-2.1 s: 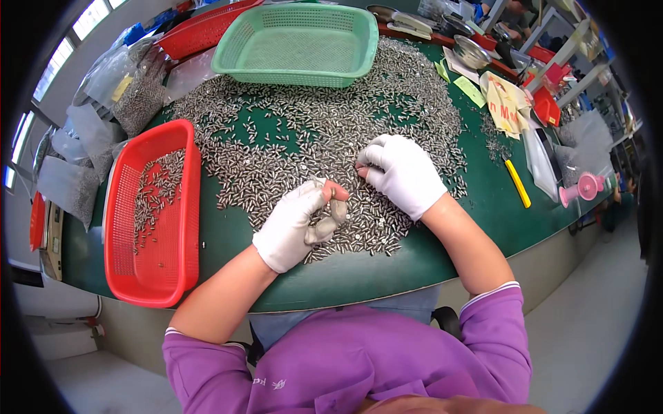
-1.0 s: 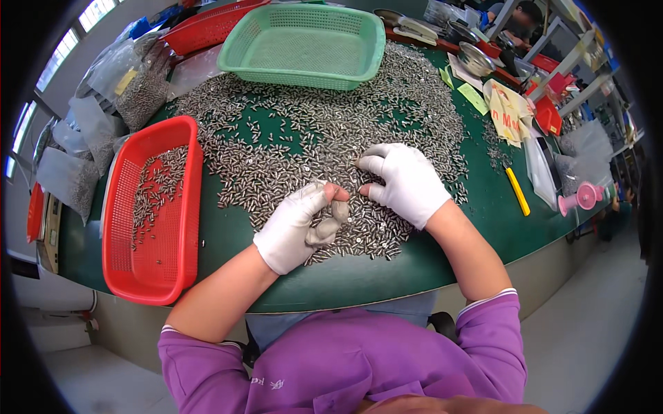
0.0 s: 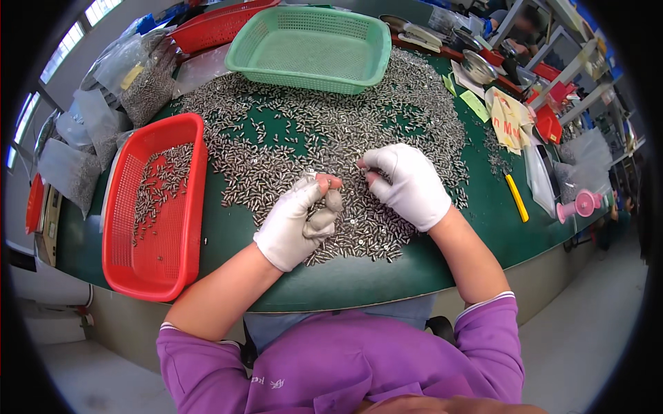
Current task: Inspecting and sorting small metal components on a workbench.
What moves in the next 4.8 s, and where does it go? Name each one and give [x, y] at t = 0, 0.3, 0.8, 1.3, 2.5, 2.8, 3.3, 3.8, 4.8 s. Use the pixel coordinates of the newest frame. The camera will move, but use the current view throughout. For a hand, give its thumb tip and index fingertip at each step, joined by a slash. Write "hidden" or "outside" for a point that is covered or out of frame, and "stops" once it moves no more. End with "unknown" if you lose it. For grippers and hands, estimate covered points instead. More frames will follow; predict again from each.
handful of small metal pins: [319, 205] [334, 214] [337, 213] [324, 210] [334, 213] [334, 208] [330, 212] [333, 208] [335, 215]
left hand: [321, 179]/[334, 182] [340, 196]/[349, 192] [344, 198]/[348, 196] [327, 185]/[336, 190] [339, 190]/[348, 192] [348, 201]/[349, 195] [335, 186]/[346, 194] [347, 200]/[351, 198] [339, 191]/[347, 200]
right hand: [372, 179]/[367, 169] [360, 191]/[359, 182] [361, 187]/[350, 174] [362, 194]/[360, 184] [361, 185]/[365, 175] [354, 197]/[350, 189] [363, 185]/[364, 178] [355, 199]/[348, 184] [353, 198]/[353, 184]

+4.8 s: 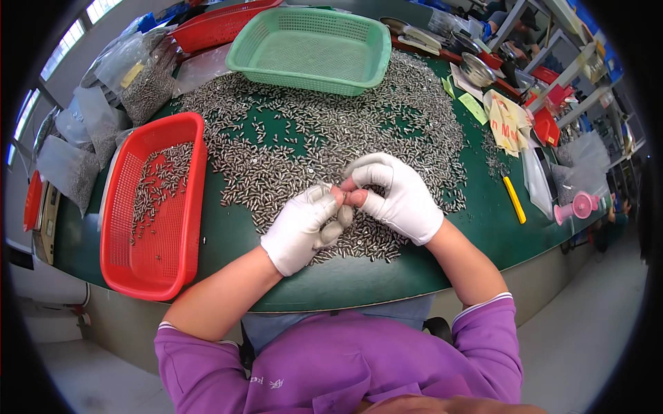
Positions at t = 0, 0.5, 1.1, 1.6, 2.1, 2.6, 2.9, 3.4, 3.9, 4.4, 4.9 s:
left hand: [337, 191]/[345, 201] [342, 196]/[347, 202] [341, 196]/[346, 203] [332, 191]/[342, 193] [341, 199]/[346, 195] [339, 192]/[343, 198] [338, 193]/[343, 198] [346, 204]/[348, 194] [336, 191]/[341, 195] [331, 186]/[342, 194] [342, 197]/[344, 193]
right hand: [351, 198]/[351, 184] [362, 180]/[366, 174] [364, 178]/[364, 174] [364, 185]/[364, 178] [354, 186]/[362, 176] [367, 181]/[365, 166] [367, 182]/[369, 176] [352, 193]/[342, 193] [368, 178]/[371, 176] [364, 182]/[366, 179] [362, 182]/[362, 175]

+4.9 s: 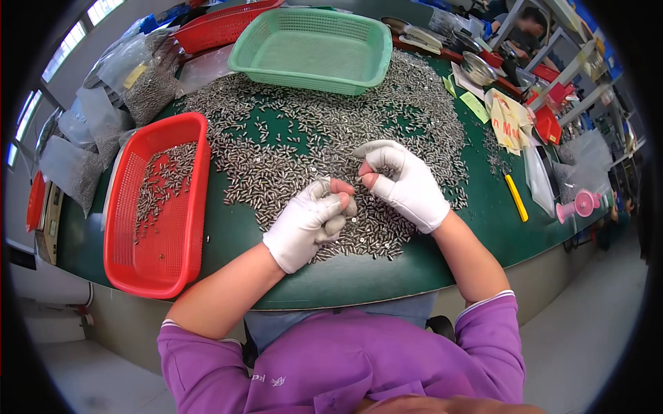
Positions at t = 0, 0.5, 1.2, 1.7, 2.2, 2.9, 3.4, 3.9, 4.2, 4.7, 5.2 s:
handful of small metal pins: [334, 210] [330, 213] [328, 211] [332, 214] [334, 215] [328, 209] [327, 205] [323, 207] [318, 202] [321, 212] [317, 209]
left hand: [346, 196]/[348, 191] [338, 186]/[345, 194] [335, 186]/[344, 190] [343, 193]/[348, 195] [342, 193]/[351, 192] [332, 181]/[343, 192] [328, 178]/[342, 188] [326, 181]/[337, 189] [315, 174]/[330, 182] [335, 186]/[340, 187] [324, 180]/[334, 190]
right hand: [365, 181]/[365, 173] [369, 185]/[369, 176] [367, 178]/[368, 172] [377, 175]/[375, 161] [360, 187]/[360, 179] [366, 182]/[367, 171] [371, 177]/[370, 168] [361, 183]/[357, 168] [358, 188]/[354, 179] [349, 189]/[344, 176] [355, 191]/[352, 178]

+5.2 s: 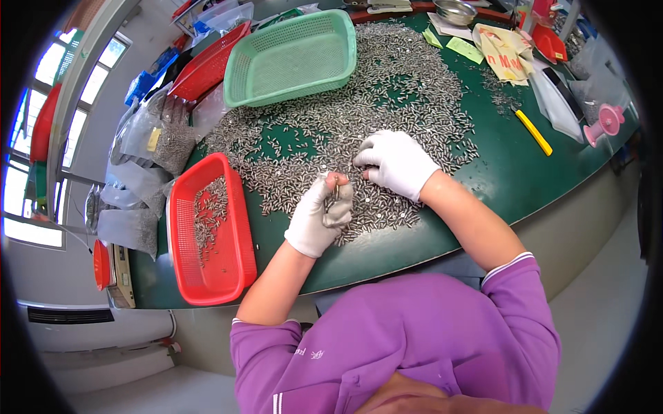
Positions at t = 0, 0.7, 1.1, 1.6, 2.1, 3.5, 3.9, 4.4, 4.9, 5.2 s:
handful of small metal pins: [330, 200] [333, 209] [339, 213] [336, 210] [340, 213] [328, 211] [340, 216] stops
left hand: [329, 175]/[340, 180] [321, 188]/[336, 189] [343, 194]/[345, 185] [327, 189]/[341, 192] [340, 193]/[346, 189] [316, 184]/[332, 197] [337, 189]/[349, 190] [331, 190]/[345, 195] [338, 193]/[346, 190] [332, 189]/[343, 193]
right hand: [366, 173]/[361, 161] [367, 165]/[369, 163] [350, 188]/[342, 185] [368, 174]/[367, 168] [352, 188]/[353, 182] [357, 177]/[357, 173] [352, 190]/[344, 184] [360, 176]/[359, 169] [353, 190]/[347, 181] [362, 174]/[357, 167]

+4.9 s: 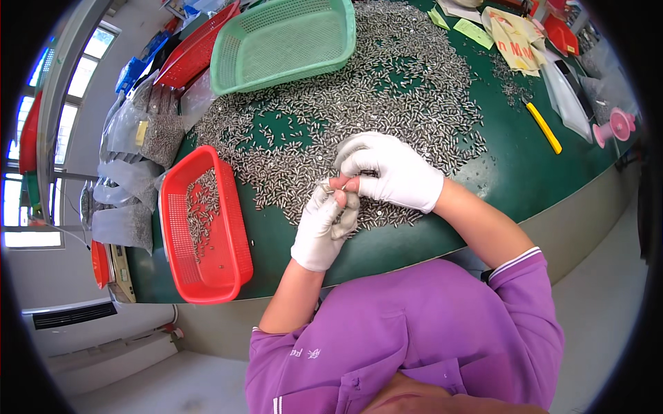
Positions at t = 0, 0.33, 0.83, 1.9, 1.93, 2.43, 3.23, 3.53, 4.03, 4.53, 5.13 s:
right hand: [352, 187]/[346, 176] [361, 167]/[357, 158] [360, 176]/[359, 169] [354, 166]/[350, 152] [357, 161]/[353, 145] [353, 168]/[354, 161] [359, 166]/[357, 161] [354, 192]/[336, 185] [361, 174]/[360, 164] [353, 183]/[352, 175] [353, 185]/[347, 175]

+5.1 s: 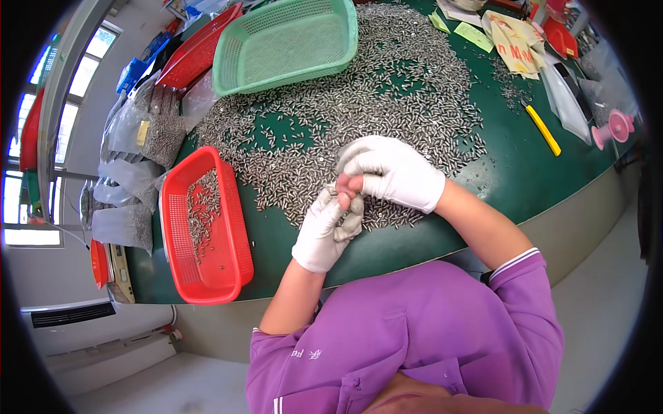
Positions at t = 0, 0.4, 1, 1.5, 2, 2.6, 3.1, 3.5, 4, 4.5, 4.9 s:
handful of small metal pins: [342, 216] [337, 212] [333, 210] [328, 206] [226, 222] hidden hidden hidden hidden hidden hidden
small metal pin: hidden hidden hidden [365, 160] [368, 135] [368, 123] [352, 145] [346, 182] [339, 175] [326, 172] [338, 181]
left hand: [337, 194]/[348, 194] [326, 189]/[345, 193] [314, 184]/[337, 187] [311, 179]/[330, 187] [195, 197]/[214, 200] [192, 181]/[190, 169] [343, 164]/[345, 164] [355, 183]/[356, 177] [332, 169]/[344, 177] [317, 166]/[327, 170] [330, 177]/[337, 179]
right hand: [355, 187]/[348, 176] [362, 174]/[362, 170] [364, 174]/[362, 168] [369, 160]/[373, 156] [368, 142]/[370, 136] [370, 129]/[365, 123] [362, 152]/[351, 143] [360, 181]/[342, 175] [370, 114]/[357, 106] [367, 134]/[348, 142] [392, 141]/[384, 136]

